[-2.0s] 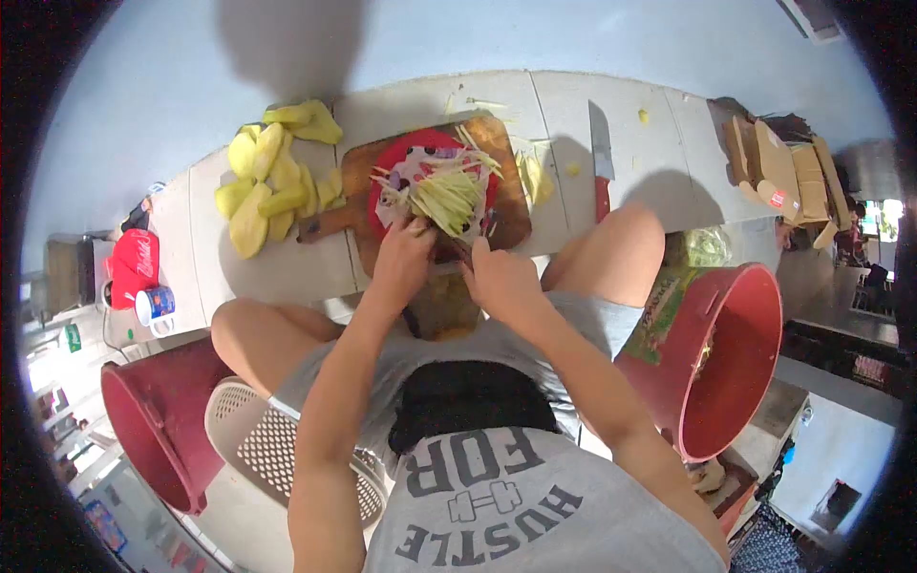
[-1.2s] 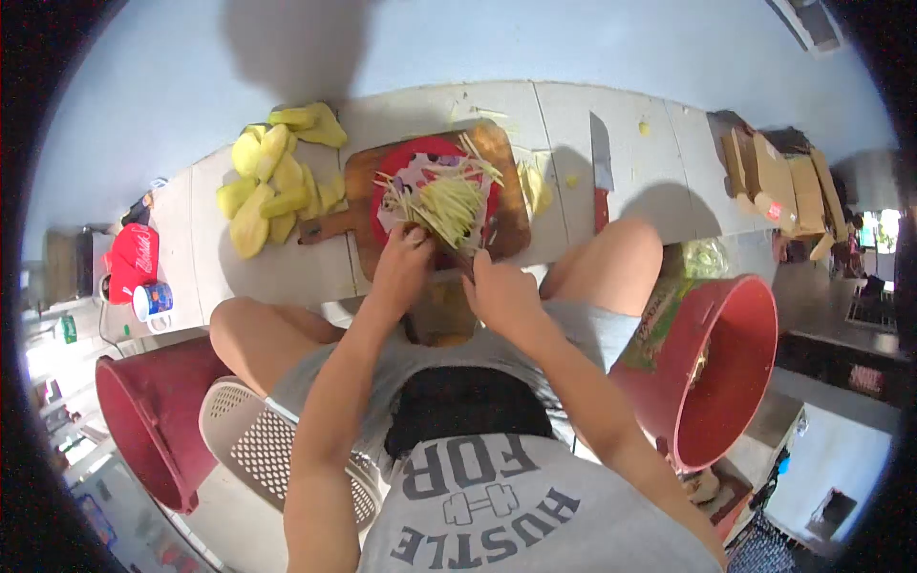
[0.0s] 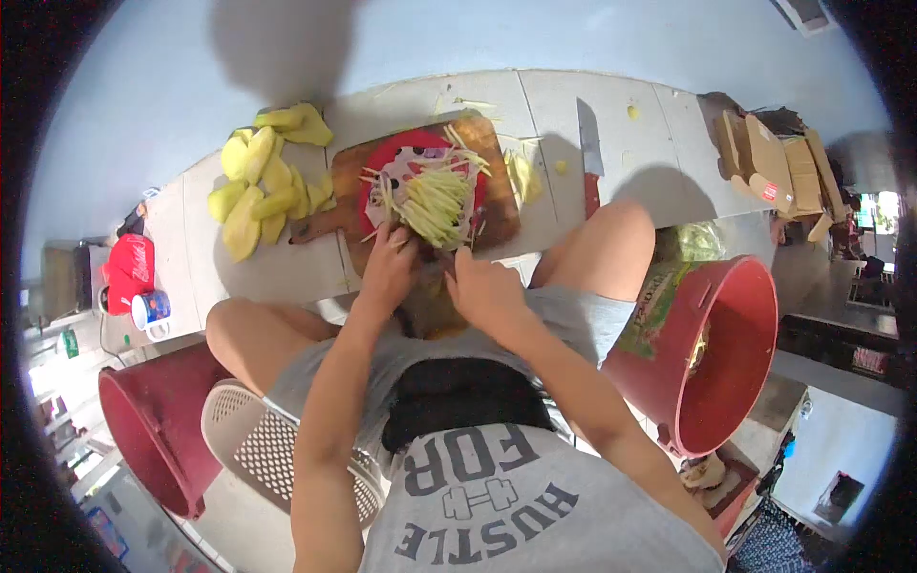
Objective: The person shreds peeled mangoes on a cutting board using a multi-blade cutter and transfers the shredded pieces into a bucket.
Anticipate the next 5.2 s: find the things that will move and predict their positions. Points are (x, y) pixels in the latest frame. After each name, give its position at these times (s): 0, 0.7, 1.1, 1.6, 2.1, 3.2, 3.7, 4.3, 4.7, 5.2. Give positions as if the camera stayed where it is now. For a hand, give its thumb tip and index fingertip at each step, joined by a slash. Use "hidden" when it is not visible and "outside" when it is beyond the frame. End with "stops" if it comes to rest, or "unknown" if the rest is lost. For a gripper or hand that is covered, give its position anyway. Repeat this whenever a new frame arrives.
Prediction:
multi-blade cutter with wooden handle: (434, 254) (429, 256) (429, 257) (428, 257) (431, 257) (474, 226) (477, 228) (466, 241) (458, 245) (467, 246)
left hand: (416, 254)/(423, 236) (414, 264)/(419, 248) (413, 261)/(418, 247) (409, 255)/(413, 242) (409, 257)/(416, 241) (416, 255)/(435, 235) (419, 260)/(442, 230) (421, 254)/(447, 223) (420, 242)/(437, 201) (430, 269)/(458, 232)
right hand: (447, 273)/(466, 264) (444, 280)/(465, 270) (445, 283)/(466, 274) (441, 279)/(462, 268) (445, 283)/(465, 273) (491, 265)/(491, 246) (490, 273)/(490, 241) (488, 273)/(483, 253) (486, 281)/(481, 257) (474, 278)/(472, 261)

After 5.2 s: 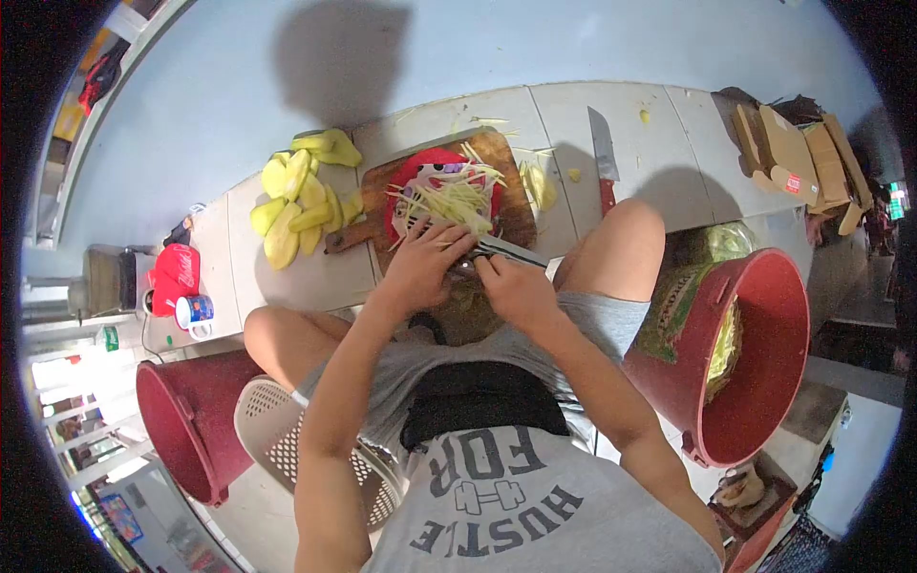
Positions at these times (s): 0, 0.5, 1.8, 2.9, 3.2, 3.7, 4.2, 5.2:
multi-blade cutter with wooden handle: (480, 249) (438, 238) (462, 128) (473, 111) (494, 108) (512, 117) (470, 127) (454, 100)
round red-edged cartoon-print cloth: (443, 201) (443, 201) (440, 203) (439, 202) (443, 201) (443, 201) (445, 202) (458, 178)
left hand: (446, 271)/(470, 236) (406, 239)/(394, 185) (410, 221)/(410, 227) (405, 224)/(408, 233) (405, 225)/(407, 233) (406, 224)/(408, 232) (406, 224)/(408, 233) (409, 210)/(411, 203)
right hand: (487, 279)/(484, 263) (474, 283)/(475, 253) (477, 169)/(480, 143) (484, 145)/(494, 135) (495, 151)/(511, 136) (514, 147)/(528, 139) (482, 165)/(490, 143) (488, 143)/(496, 121)

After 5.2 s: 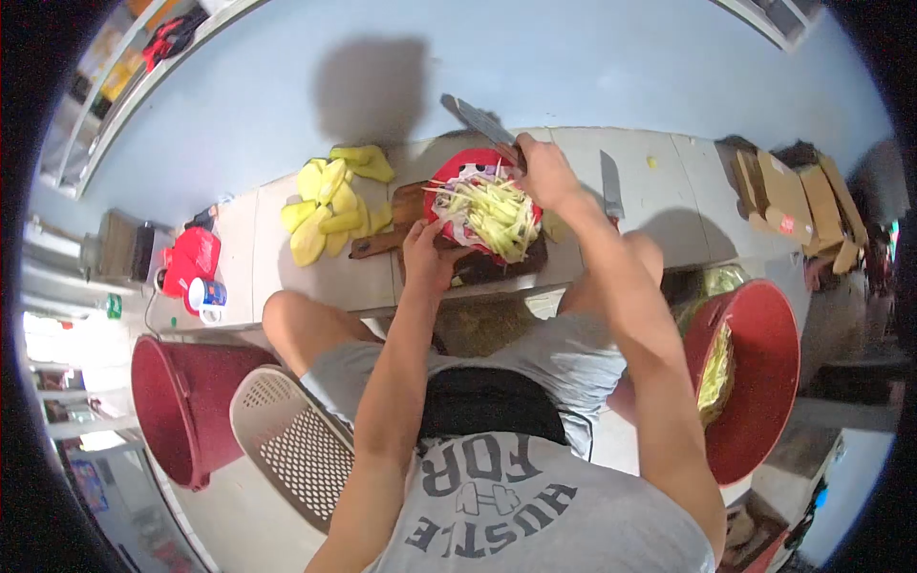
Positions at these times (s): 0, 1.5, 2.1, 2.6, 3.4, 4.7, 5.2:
multi-blade cutter with wooden handle: (490, 130) (792, 330) (587, 220) (451, 224) (458, 226) (470, 261) (461, 243)
round red-edged cartoon-print cloth: (483, 202) (719, 302) (458, 214) (445, 226) stops
large peeled mango piece: (309, 238) (309, 238) (309, 238) (311, 232) (338, 226) (437, 239) (437, 236)
left hand: (440, 221)/(442, 216) (713, 259)/(718, 254) (400, 226)/(402, 219) (313, 252)/(293, 228) (324, 225)/(340, 216) (435, 254)/(423, 231) (443, 248)/(427, 228)
right hand: (515, 170)/(523, 153) (780, 349)/(792, 341) (593, 264)/(603, 239) (463, 251)/(478, 241) (469, 261)/(479, 244) (480, 303)/(494, 290) (475, 293)/(491, 276)

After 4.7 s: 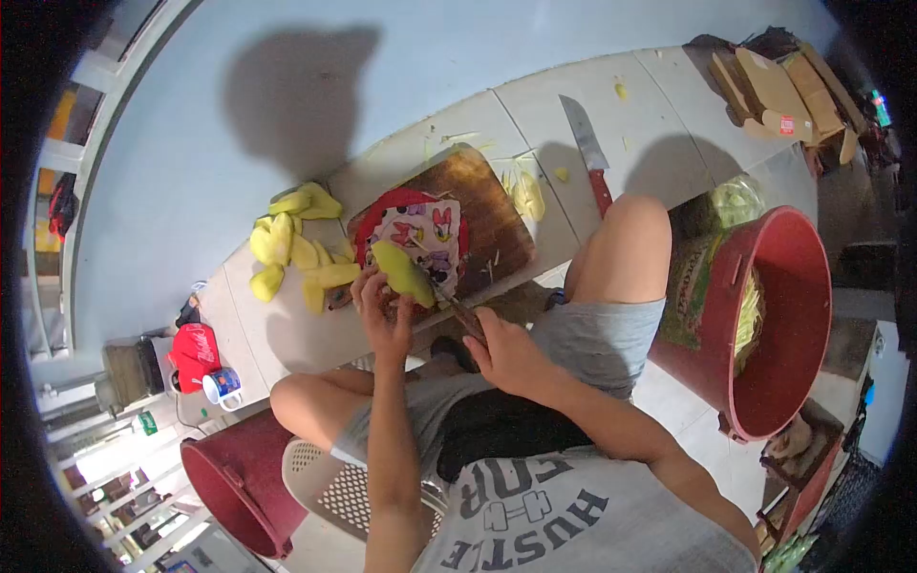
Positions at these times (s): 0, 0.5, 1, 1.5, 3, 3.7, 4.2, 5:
multi-blade cutter with wooden handle: (443, 295) (424, 283) (410, 279) (408, 264) (410, 267) (419, 269) (413, 287) (423, 275)
large peeled mango piece: (403, 274) (402, 269) (397, 271) (399, 278) (404, 287) (406, 272) (402, 281) (386, 296)
left hand: (405, 294)/(384, 274) (411, 287)/(387, 267) (408, 288)/(380, 271) (404, 299)/(380, 276) (400, 299)/(386, 272) (401, 292)/(376, 262) (386, 305)/(377, 292) (373, 305)/(359, 288)
right hand: (468, 339)/(480, 318) (458, 336)/(471, 308) (443, 332)/(456, 307) (433, 293)/(445, 279) (454, 311)/(456, 286) (450, 304)/(463, 285) (438, 314)/(456, 290) (455, 288)/(467, 271)

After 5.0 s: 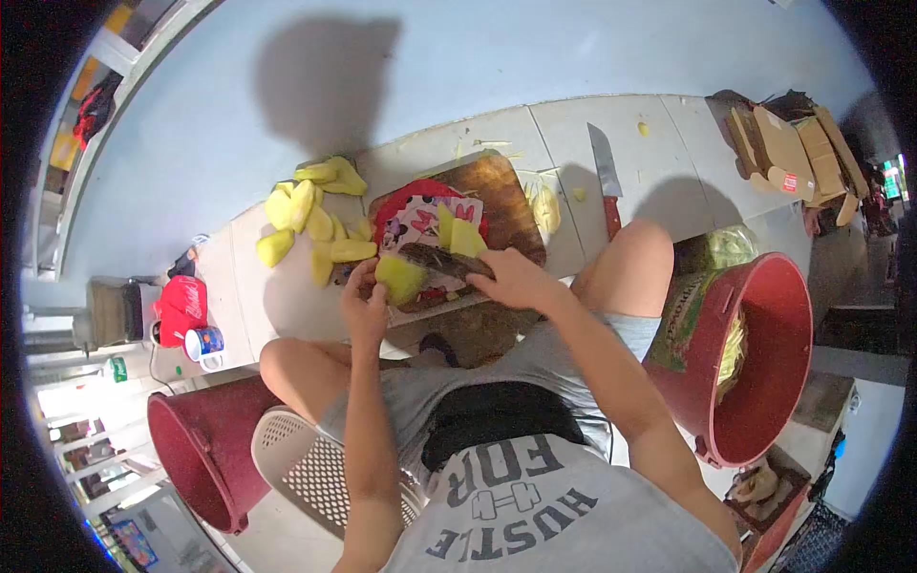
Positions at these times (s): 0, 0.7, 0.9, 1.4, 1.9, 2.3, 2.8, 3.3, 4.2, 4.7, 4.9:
multi-blade cutter with wooden handle: (441, 262) (456, 262) (500, 242) (505, 244) (483, 254) (457, 266) (463, 271) (455, 261) (448, 260) (444, 254) (453, 263)
large peeled mango piece: (398, 278) (373, 265) (357, 249) (349, 221) stops
angular peeled mango chunk: (466, 241) (466, 241) (466, 241) (467, 244) (455, 234) (437, 246) (444, 244) (448, 232) stops
left hand: (387, 283)/(376, 264) (361, 270)/(348, 258) (342, 253)/(330, 242) (454, 265)/(446, 238) (446, 244)/(426, 233) (429, 258)/(420, 247) (436, 255)/(429, 239) (432, 254)/(429, 241) stops
right hand: (471, 279)/(483, 266) (482, 301)/(492, 281) (509, 283)/(523, 268) (514, 280)/(526, 269) (503, 293)/(512, 280) (476, 298)/(488, 290) (479, 300)/(496, 293) (475, 306)/(496, 300) (468, 305)/(488, 300) (458, 282)/(477, 277) (468, 302)/(489, 298)

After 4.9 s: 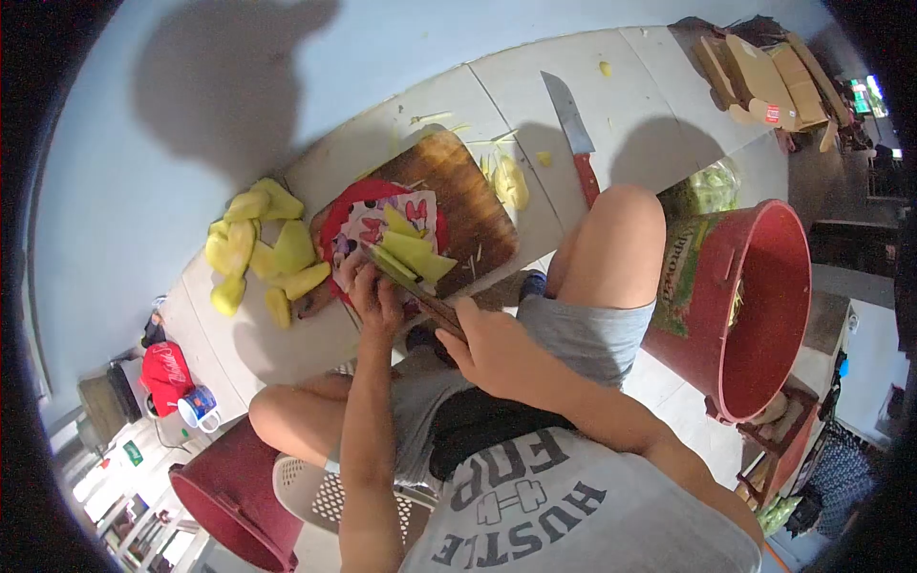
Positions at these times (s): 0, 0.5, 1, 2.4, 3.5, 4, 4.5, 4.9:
multi-blade cutter with wooden handle: (413, 291) (406, 292) (404, 291) (471, 231) (468, 209) (372, 178) (358, 177) (425, 173)
angular peeled mango chunk: (400, 262) (394, 258) (397, 256) (406, 258) (409, 253) (394, 268) (394, 262) (405, 244)
left hand: (384, 277)/(376, 263) (385, 274)/(376, 260) (387, 275)/(378, 264) (404, 262)/(387, 244) (421, 253)/(399, 225) (412, 275)/(383, 253) (415, 267)/(382, 237) (422, 247)/(397, 209)
right hand: (441, 335)/(465, 321) (434, 335)/(455, 321) (430, 338)/(453, 324) (475, 294)/(495, 259) (468, 260)/(486, 230) (418, 228)/(418, 200) (403, 220)/(404, 197) (448, 227)/(456, 197)

